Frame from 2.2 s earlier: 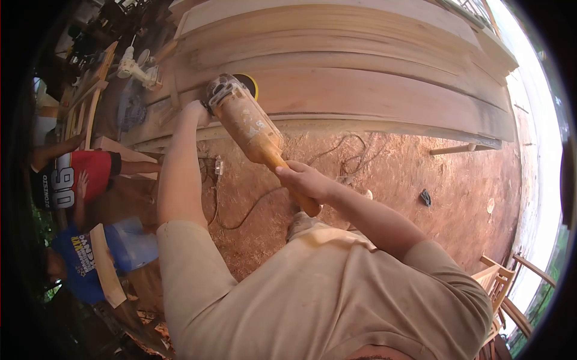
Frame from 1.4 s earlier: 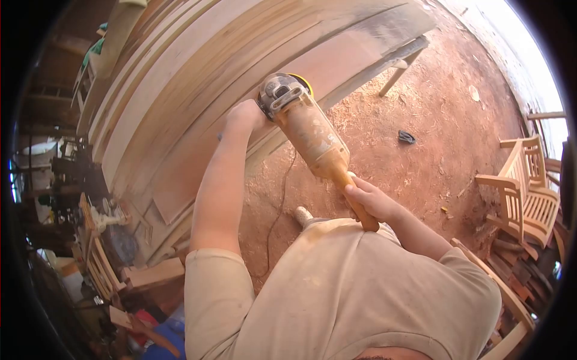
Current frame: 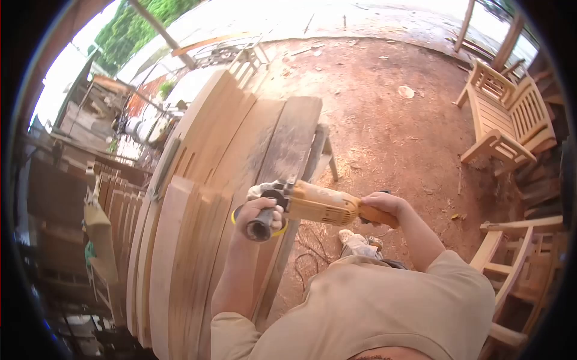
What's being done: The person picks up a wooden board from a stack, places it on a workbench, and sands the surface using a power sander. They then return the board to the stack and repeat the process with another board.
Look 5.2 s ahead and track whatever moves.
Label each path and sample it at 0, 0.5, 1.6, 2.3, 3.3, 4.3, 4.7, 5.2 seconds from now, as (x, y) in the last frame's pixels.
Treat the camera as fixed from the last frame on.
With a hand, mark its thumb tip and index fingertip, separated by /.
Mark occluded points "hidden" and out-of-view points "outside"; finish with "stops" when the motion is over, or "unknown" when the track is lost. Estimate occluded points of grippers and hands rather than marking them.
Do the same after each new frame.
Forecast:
yellow power disc sander: (316, 204) (286, 159) (269, 171) (269, 171) (269, 171) (283, 148) (282, 163) (292, 179)
long reddish wooden board: (257, 265) (257, 265) (269, 271) (240, 257) (263, 281) (247, 271) stops
left hand: (273, 199)/(274, 199) (245, 125)/(256, 127) (239, 318)/(240, 323) (194, 318)/(201, 323) (241, 349)/(247, 352) (233, 275)/(233, 282) (219, 180)/(223, 182) (242, 142)/(246, 156)
right hand: (360, 200)/(356, 210) (335, 187)/(337, 180) (295, 196)/(299, 186) (250, 183)/(256, 178) (274, 209)/(275, 186) (335, 181)/(338, 176) (340, 166)/(340, 162) (342, 172)/(338, 162)

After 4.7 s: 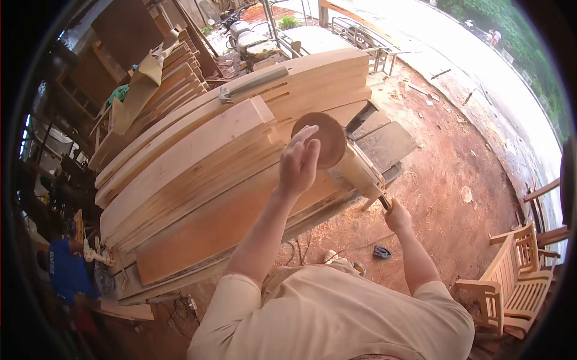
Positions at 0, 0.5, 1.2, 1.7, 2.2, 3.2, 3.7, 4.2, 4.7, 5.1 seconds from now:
yellow power disc sander: (355, 167) (352, 186) (284, 257) (199, 272) (193, 265) (330, 202) (286, 223) (203, 266) (167, 279) (222, 257)
left hand: (314, 140)/(312, 143) (356, 129)/(346, 141) (256, 245)/(252, 240) (181, 265)/(178, 263) (173, 258)/(168, 259) (294, 170)/(291, 164) (258, 195)/(255, 190) (179, 246)/(179, 241) (149, 267)/(146, 267) (192, 236)/(191, 234)
right hand: (390, 208)/(392, 206) (388, 214)/(391, 204) (333, 303)/(334, 290) (234, 306)/(238, 297) (221, 294)/(221, 285) (342, 252)/(338, 245) (297, 280)/(297, 268) (223, 305)/(227, 298) (189, 308)/(196, 311) (247, 305)/(251, 302)

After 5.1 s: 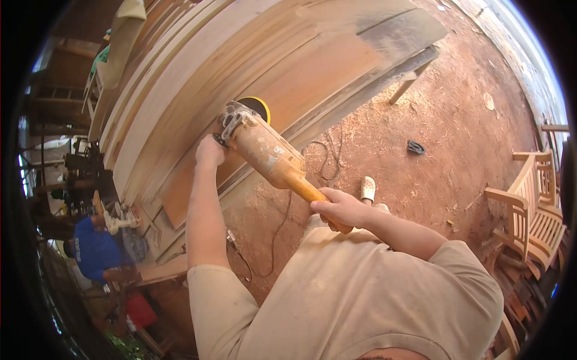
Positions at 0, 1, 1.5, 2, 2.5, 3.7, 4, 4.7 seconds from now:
yellow power disc sander: (266, 151) (382, 90) (277, 155) (220, 205) (274, 188) (404, 100) (374, 122) (248, 199)
left hand: (222, 143)/(220, 143) (339, 55)/(334, 53) (237, 137)/(234, 134) (194, 201)/(191, 199) (232, 180)/(228, 180) (362, 64)/(353, 59) (333, 85)/(324, 83) (216, 190)/(209, 190)
right hand: (312, 202)/(312, 201) (399, 159)/(391, 163) (312, 220)/(312, 216) (259, 244)/(266, 240) (322, 237)/(327, 230) (423, 164)/(417, 169) (390, 195)/(388, 197) (290, 246)/(297, 241)

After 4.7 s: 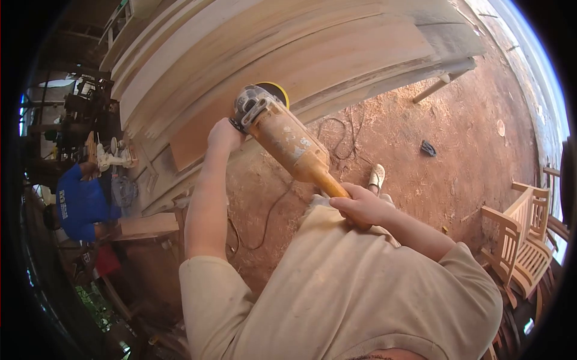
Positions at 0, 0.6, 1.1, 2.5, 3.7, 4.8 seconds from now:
yellow power disc sander: (287, 141) (269, 138) (398, 99) (295, 136) (333, 83) (429, 59)
left hand: (246, 128)/(236, 128) (235, 135)/(224, 131) (361, 66)/(347, 60) (253, 121)/(243, 120) (282, 64)/(278, 60) (387, 20)/(383, 16)
right hand: (331, 198)/(333, 197) (323, 185)/(325, 188) (420, 165)/(411, 169) (344, 190)/(341, 190) (374, 144)/(366, 147) (451, 107)/(440, 113)

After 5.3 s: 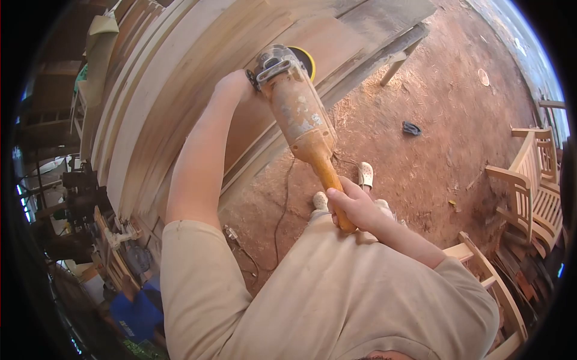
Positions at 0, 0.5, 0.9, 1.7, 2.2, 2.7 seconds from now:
yellow power disc sander: (298, 112) (212, 201) (219, 192) (374, 69) (326, 114) (256, 182)
left hand: (248, 87)/(248, 84) (188, 201)/(183, 197) (194, 193)/(188, 190) (319, 37)/(314, 32) (273, 102)/(266, 99) (221, 188)/(215, 188)
right hand: (328, 187)/(324, 184) (256, 243)/(262, 235) (265, 233)/(273, 228) (403, 139)/(393, 143) (380, 183)/(372, 181) (323, 207)/(328, 208)

